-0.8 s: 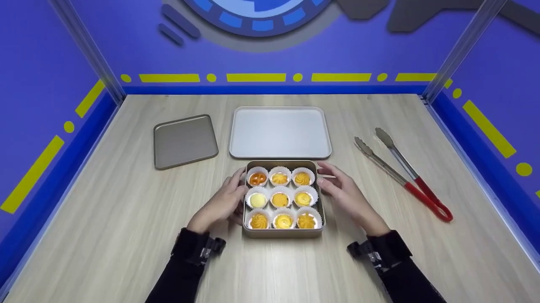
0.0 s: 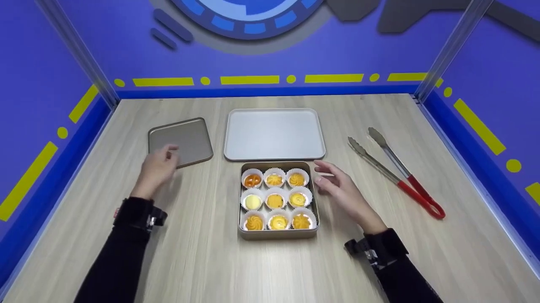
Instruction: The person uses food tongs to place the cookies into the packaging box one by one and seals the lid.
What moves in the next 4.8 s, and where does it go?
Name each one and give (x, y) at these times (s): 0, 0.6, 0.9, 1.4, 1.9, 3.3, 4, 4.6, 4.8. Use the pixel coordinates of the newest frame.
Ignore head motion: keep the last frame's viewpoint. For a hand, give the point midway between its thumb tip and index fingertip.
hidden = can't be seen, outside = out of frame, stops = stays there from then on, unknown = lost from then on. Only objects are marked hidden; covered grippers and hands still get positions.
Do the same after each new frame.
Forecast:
square metal tin lid: (180, 144) (175, 146) (175, 150) (175, 140) (226, 131) (282, 145) (286, 166) (287, 184) (283, 192)
left hand: (181, 153) (147, 166) (143, 173) (147, 156) (197, 153) (248, 169) (253, 172) stops

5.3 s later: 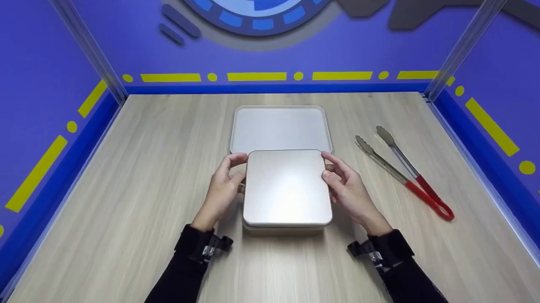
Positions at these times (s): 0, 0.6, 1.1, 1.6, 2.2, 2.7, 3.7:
left hand: (249, 167) (254, 169) (255, 174) (256, 177) (255, 179) (252, 173) (252, 173)
right hand: (325, 165) (321, 171) (320, 173) (320, 175) (318, 177) stops

